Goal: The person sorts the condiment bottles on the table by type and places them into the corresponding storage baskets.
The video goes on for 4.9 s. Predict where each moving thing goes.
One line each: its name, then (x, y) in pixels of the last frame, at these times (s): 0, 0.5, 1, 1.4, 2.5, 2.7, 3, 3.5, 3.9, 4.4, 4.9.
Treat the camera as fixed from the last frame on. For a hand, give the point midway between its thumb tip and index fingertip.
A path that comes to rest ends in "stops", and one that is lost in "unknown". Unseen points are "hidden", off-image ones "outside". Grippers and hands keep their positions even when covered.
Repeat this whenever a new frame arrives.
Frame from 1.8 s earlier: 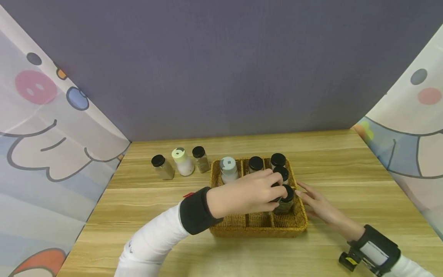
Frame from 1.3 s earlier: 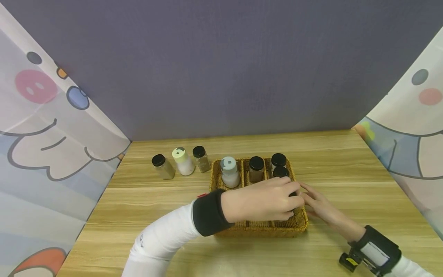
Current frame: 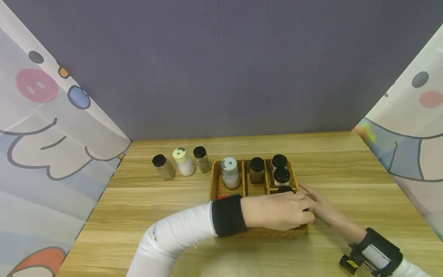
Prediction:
left hand: (311, 226) (304, 228) (300, 228) (301, 229) (298, 226) (292, 218) (281, 206) (251, 177) (232, 163) (215, 155) (209, 155)

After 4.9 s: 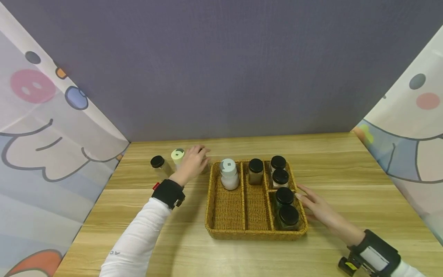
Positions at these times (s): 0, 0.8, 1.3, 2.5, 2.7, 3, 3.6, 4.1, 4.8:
slim black-capped spice bottle: (203, 165) (203, 162) (203, 161) (203, 160) (203, 158) (205, 155) (214, 151) (227, 153) (243, 164)
left hand: (207, 156) (205, 156) (205, 155) (203, 153) (203, 151) (205, 147) (214, 143) (229, 145) (250, 159)

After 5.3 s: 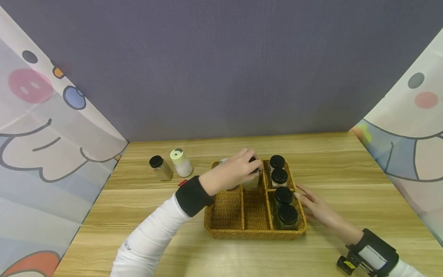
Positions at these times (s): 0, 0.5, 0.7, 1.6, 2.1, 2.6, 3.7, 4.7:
slim black-capped spice bottle: (251, 178) (254, 184) (255, 185) (255, 189) (255, 189) (255, 189) (253, 184) (253, 184)
left hand: (261, 173) (265, 184) (265, 186) (266, 189) (265, 188) (265, 187) (242, 174) (208, 166)

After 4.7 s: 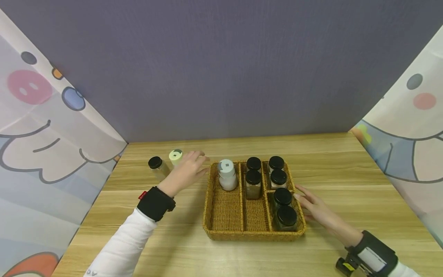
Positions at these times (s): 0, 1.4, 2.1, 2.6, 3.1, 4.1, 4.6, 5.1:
white shaker with pale yellow cap: (176, 158) (183, 166) (182, 166) (182, 166) (182, 166) (187, 167) (191, 168) (198, 170)
left hand: (207, 167) (183, 159) (182, 157) (181, 157) (183, 159) (189, 160) (193, 163) (199, 166)

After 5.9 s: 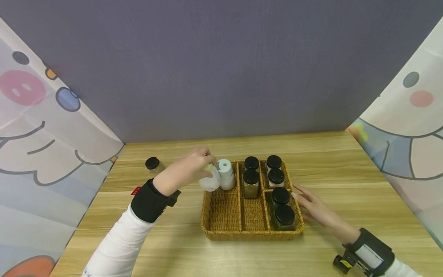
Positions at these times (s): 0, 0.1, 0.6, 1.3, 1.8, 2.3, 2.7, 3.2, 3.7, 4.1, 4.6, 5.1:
white shaker with pale yellow cap: (209, 177) (210, 178) (216, 183) (221, 191) (223, 195) stops
left hand: (212, 173) (214, 173) (220, 180) (225, 190) (228, 197) (229, 199) (230, 199) (230, 199) (230, 199) (231, 196) (228, 190) (219, 179)

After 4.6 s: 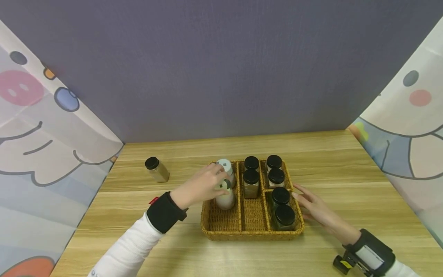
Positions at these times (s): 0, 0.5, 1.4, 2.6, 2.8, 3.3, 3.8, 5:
left hand: (228, 190) (219, 180) (194, 168) (166, 162) (163, 161) (160, 162) (157, 164) (154, 166)

